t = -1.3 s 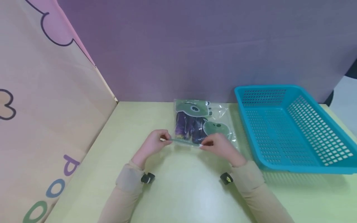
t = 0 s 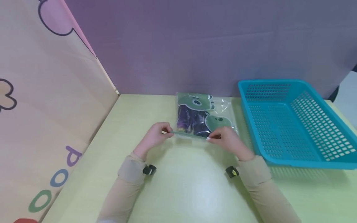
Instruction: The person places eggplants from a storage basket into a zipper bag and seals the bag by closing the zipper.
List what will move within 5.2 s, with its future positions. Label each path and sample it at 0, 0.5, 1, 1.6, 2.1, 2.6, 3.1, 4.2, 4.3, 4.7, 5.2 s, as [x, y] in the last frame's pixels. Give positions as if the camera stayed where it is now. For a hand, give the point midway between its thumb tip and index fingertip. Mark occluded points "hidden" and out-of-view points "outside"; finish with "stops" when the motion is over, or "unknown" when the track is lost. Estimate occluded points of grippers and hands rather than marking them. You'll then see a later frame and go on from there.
left hand: [173, 135] [173, 135] [173, 135] [172, 136] [172, 136] [172, 137] [172, 138] [170, 141] [170, 142] stops
right hand: [209, 140] [210, 139] [212, 139] [212, 140] [215, 140] [221, 139] [225, 139] [230, 137] [230, 136] [234, 132] [242, 128]

